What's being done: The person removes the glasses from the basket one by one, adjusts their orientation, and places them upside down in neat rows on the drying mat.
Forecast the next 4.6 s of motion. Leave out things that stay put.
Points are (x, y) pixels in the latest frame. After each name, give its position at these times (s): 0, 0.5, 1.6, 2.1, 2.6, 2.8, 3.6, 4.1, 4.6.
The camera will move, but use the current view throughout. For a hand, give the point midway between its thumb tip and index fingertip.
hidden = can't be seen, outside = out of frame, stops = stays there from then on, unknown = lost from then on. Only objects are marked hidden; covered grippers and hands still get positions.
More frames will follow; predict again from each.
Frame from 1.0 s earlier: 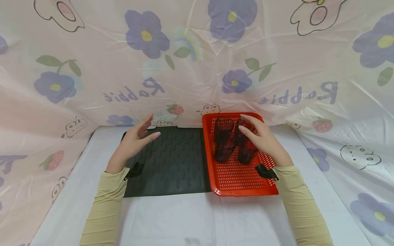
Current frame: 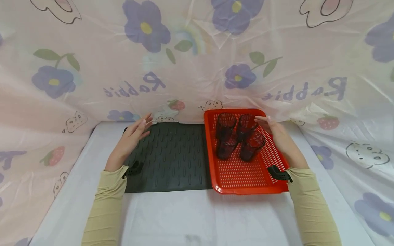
dark translucent glass: (252, 146) (252, 146) (252, 146) (252, 146) (250, 146) (250, 147) (257, 144) (252, 135) (245, 128)
left hand: (149, 118) (149, 120) (149, 121) (150, 121) (155, 120) (156, 121) (159, 123) (161, 123) (164, 124)
right hand: (264, 117) (267, 121) (263, 126) (254, 139) (253, 141) (252, 141) (260, 137) (256, 126) (249, 116)

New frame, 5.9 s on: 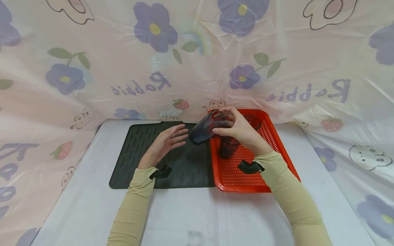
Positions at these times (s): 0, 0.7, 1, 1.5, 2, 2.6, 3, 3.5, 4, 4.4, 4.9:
dark translucent glass: (207, 127) (202, 132) (201, 133) (200, 133) (195, 133) (188, 132) (176, 132) (165, 132) (150, 134) (140, 138) (130, 142)
left hand: (182, 127) (188, 131) (190, 133) (194, 137) (187, 134) (176, 126) (164, 127) (153, 128) (136, 132) (126, 135) (119, 137)
right hand: (219, 120) (212, 126) (211, 126) (211, 126) (211, 128) (211, 128) (220, 126) (234, 123) (244, 125) (245, 128) (242, 129)

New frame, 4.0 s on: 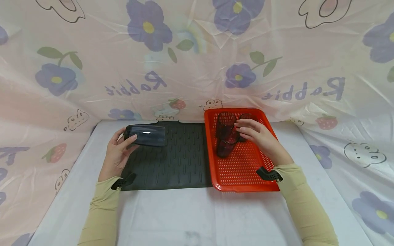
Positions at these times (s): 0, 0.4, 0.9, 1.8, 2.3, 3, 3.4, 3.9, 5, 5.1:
dark translucent glass: (146, 135) (136, 139) (125, 143) stops
left hand: (131, 133) (121, 136) (113, 139) (118, 138) stops
right hand: (241, 125) (242, 127) (238, 129) (237, 129) (238, 130) (237, 130) (236, 130) (234, 133) (231, 138) (231, 138)

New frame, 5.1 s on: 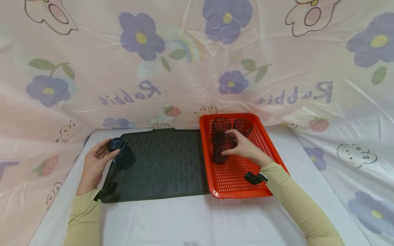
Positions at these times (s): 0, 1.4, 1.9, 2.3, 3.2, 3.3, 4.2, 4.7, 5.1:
dark translucent glass: (223, 148) (224, 151) (225, 145) (222, 138) (201, 133) (199, 133) (193, 137) (190, 137) (187, 136)
left hand: (114, 145) (114, 145) (115, 145) (114, 144) (115, 144) (114, 143) (111, 141) (106, 140) (114, 142)
right hand: (226, 143) (227, 145) (229, 140) (227, 133) (210, 125) (208, 126) (205, 130) stops

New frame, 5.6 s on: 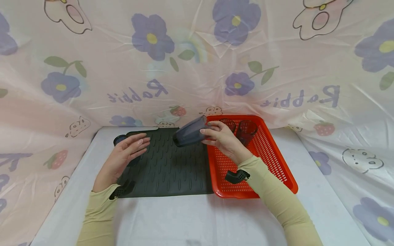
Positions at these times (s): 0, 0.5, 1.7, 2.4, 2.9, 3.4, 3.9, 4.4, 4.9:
dark translucent glass: (191, 132) (189, 132) (189, 135) (178, 139) (168, 141) (161, 144) (155, 145) (152, 148) (149, 147)
left hand: (144, 138) (166, 140) (177, 136) (164, 136) (153, 136) (146, 137) (143, 138) stops
right hand: (207, 126) (206, 126) (204, 131) (211, 130) (230, 121) (242, 118) (253, 114) stops

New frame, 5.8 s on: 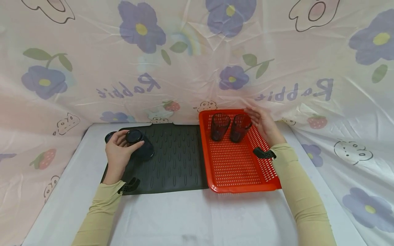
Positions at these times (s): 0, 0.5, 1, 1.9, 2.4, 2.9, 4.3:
right hand: (252, 107) (251, 107) (245, 112) (241, 121) (242, 121) (242, 122) (245, 125)

